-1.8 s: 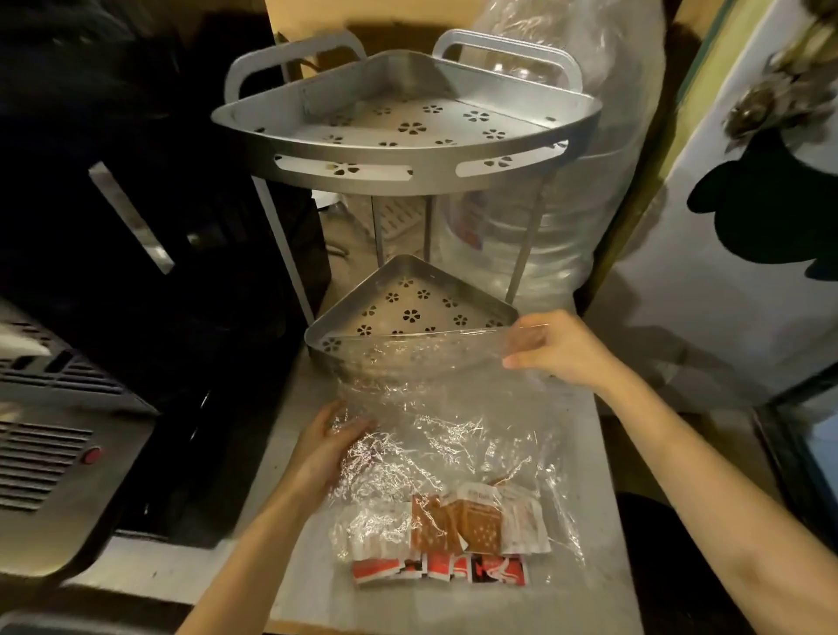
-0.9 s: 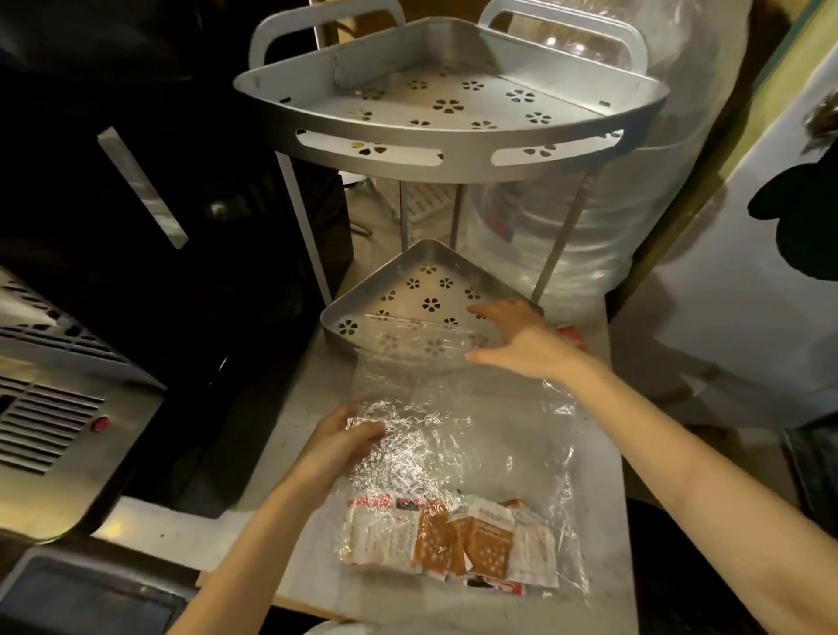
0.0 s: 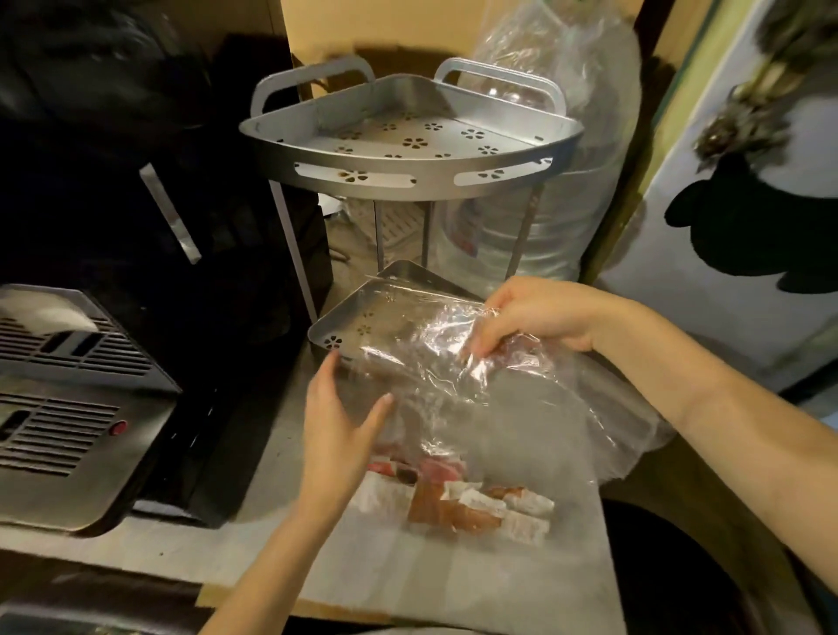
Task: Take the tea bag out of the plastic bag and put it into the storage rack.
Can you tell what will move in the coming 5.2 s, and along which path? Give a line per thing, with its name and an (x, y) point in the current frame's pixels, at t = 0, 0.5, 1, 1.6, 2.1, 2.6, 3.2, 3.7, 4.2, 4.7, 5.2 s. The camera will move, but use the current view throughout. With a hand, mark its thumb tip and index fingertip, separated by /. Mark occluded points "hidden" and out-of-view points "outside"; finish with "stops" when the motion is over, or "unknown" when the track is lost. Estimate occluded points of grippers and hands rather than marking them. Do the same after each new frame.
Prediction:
clear plastic bag (for orange and white tea bags): (484, 419) (415, 452) (440, 515) (434, 507) (431, 504) (436, 508) (487, 511) (478, 514) (457, 523) (447, 508) (442, 513)
orange and white tea bags: (452, 505) (365, 517) (330, 492) (342, 465) (342, 465) (342, 465) (342, 465) (342, 465) (363, 447) (355, 465) (387, 461)
left hand: (391, 393)/(339, 350) (312, 442)/(313, 390) (416, 482)/(397, 424) (421, 465)/(409, 416) (474, 425)/(465, 387) (473, 433)/(463, 392) (478, 437)/(463, 393) (469, 426)/(464, 393) (374, 464)/(363, 426) (357, 504)/(325, 488) (380, 495)/(380, 469)
right hand: (469, 360)/(477, 359) (370, 353)/(355, 348) (514, 488)/(515, 481) (518, 492)/(536, 447) (492, 405)/(486, 368) (495, 403)/(488, 383) (570, 396)/(580, 389) (591, 410)/(612, 385) (387, 418)/(386, 366) (360, 435)/(375, 379) (407, 428)/(403, 414)

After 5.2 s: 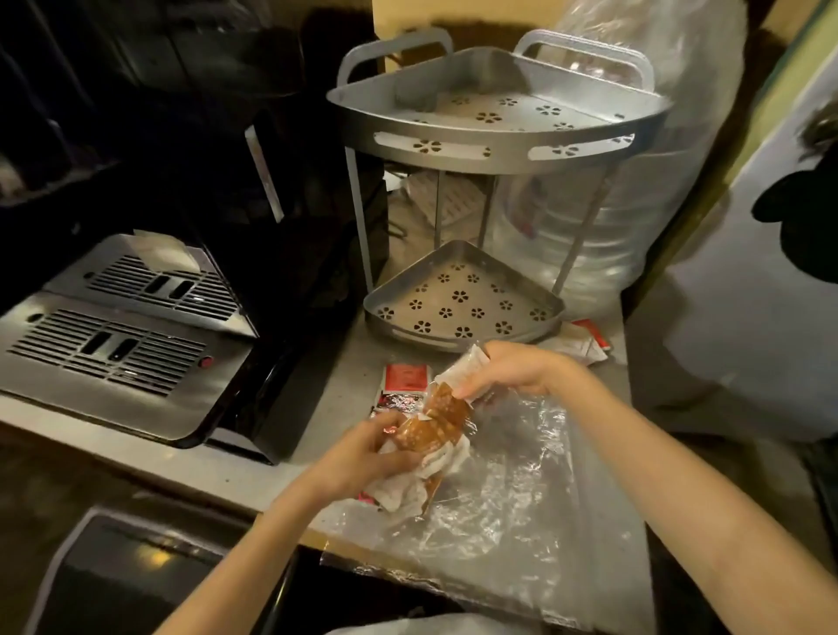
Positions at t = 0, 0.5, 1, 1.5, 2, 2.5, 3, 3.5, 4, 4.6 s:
clear plastic bag (for orange and white tea bags): (478, 484) (498, 424) (597, 191) outside outside outside outside outside outside outside
orange and white tea bags: (429, 429) (468, 340) (589, 14) hidden outside outside outside outside outside outside
left hand: (423, 456)/(425, 433) (436, 306)/(460, 331) (556, 14)/(564, 56) outside outside outside outside outside outside outside
right hand: (453, 399)/(449, 386) (514, 349)/(505, 335) (651, 31)/(641, 31) outside outside outside outside outside outside outside

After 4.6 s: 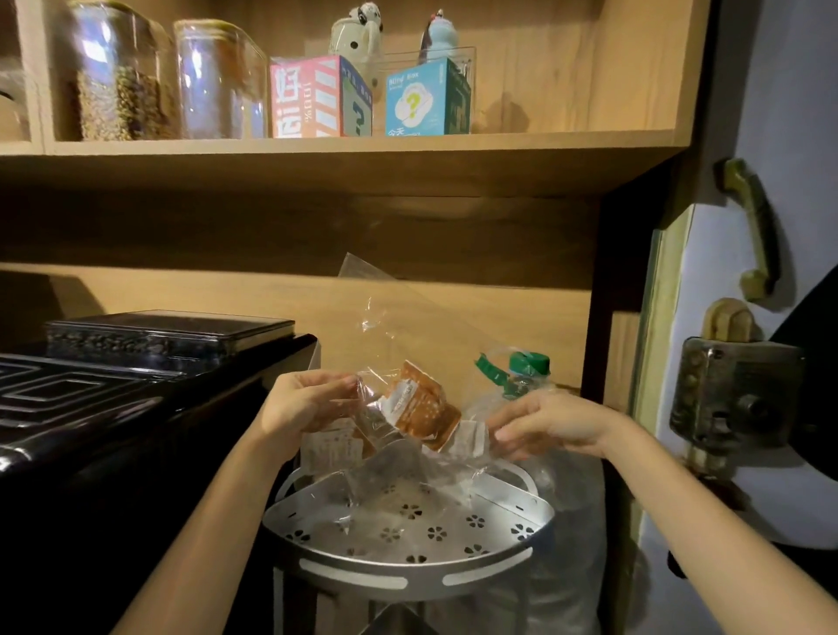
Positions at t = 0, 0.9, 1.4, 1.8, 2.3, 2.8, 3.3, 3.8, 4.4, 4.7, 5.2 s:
clear plastic bag (for orange and white tea bags): (412, 399) (415, 359) (432, 353) (448, 313) (476, 333) (523, 556) outside outside outside outside outside
orange and white tea bags: (416, 412) (437, 493) (444, 511) stops
left hand: (358, 380)/(362, 385) (355, 332)/(362, 331) (345, 383)/(348, 371) (356, 328)/(366, 338) (353, 326)/(376, 305) (369, 458)/(386, 464) (359, 570)/(440, 611) outside outside outside outside
right hand: (493, 440)/(478, 427) (506, 303)/(493, 320) (490, 395)/(482, 391) (534, 333)/(516, 333) (591, 349)/(568, 322) (618, 453)/(580, 469) (612, 633)/(587, 574) outside outside outside outside

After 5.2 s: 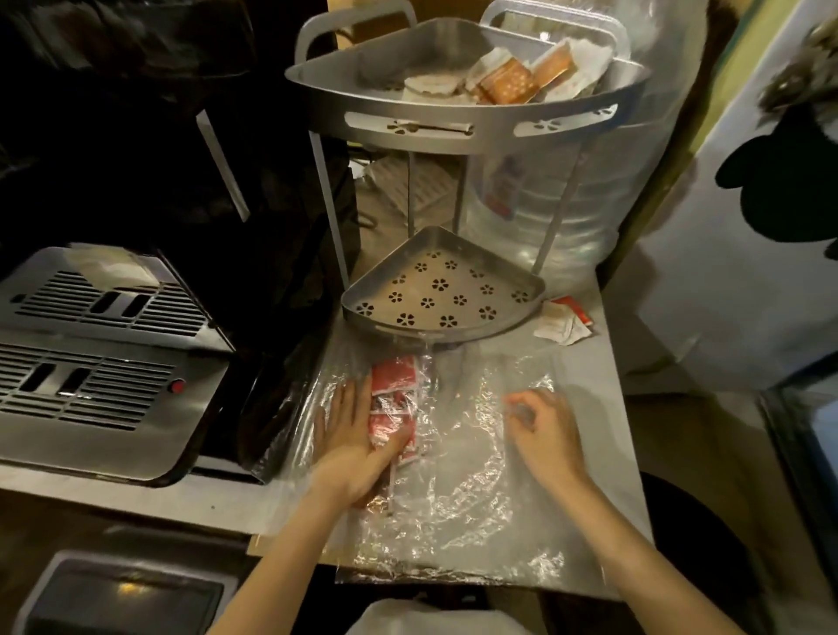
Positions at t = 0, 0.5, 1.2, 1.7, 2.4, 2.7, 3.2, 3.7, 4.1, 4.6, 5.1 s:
clear plastic bag (for red tea bags): (465, 471) (480, 477) (543, 410) (514, 406) (479, 454) (477, 461) (481, 455) (510, 449) (520, 452) (507, 459) (485, 453)
red tea bags: (392, 419) (392, 419) (491, 423) (406, 410) (402, 416) (398, 411) stops
left hand: (411, 428)/(364, 373) (417, 407)/(394, 361) (415, 413)/(393, 374) (408, 355)/(417, 375) (423, 362)/(408, 339) (506, 393)/(492, 351) (507, 399)/(494, 357) (515, 407)/(495, 357) (511, 408)/(493, 360) (493, 378)/(501, 348) (388, 439)/(363, 432)
right hand: (512, 416)/(504, 400) (531, 423)/(533, 429) (507, 304)/(502, 309) (562, 305)/(552, 319) (541, 379)/(564, 342) (518, 358)/(512, 320) (553, 353)/(547, 360) (626, 347)/(613, 351) (606, 386)/(626, 354) (553, 367)/(565, 337) (407, 365)/(406, 361)

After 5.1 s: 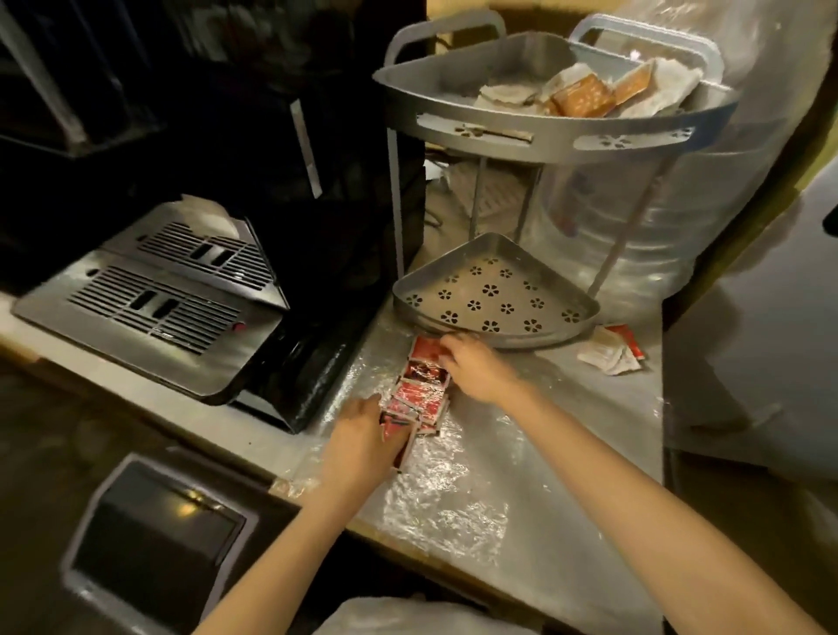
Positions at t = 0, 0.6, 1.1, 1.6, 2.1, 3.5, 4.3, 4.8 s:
clear plastic bag (for red tea bags): (498, 458) (496, 454) (510, 448) (493, 406) (527, 367) (523, 233) (502, 258) (482, 277)
red tea bags: (419, 395) (422, 394) (434, 396) (479, 353) (565, 317) (560, 224) (529, 273) (524, 281)
left hand: (407, 421)/(386, 410) (410, 417)/(391, 406) (418, 422)/(405, 395) (447, 370)/(472, 343) (448, 287)/(477, 329) (497, 246)/(503, 197) (475, 223)/(472, 221) (444, 275)/(446, 267)
right hand: (439, 358)/(439, 354) (430, 386)/(446, 357) (443, 390)/(452, 352) (499, 347)/(490, 344) (583, 323)/(571, 319) (560, 274)/(585, 206) (575, 255)/(569, 236) (562, 273)/(556, 265)

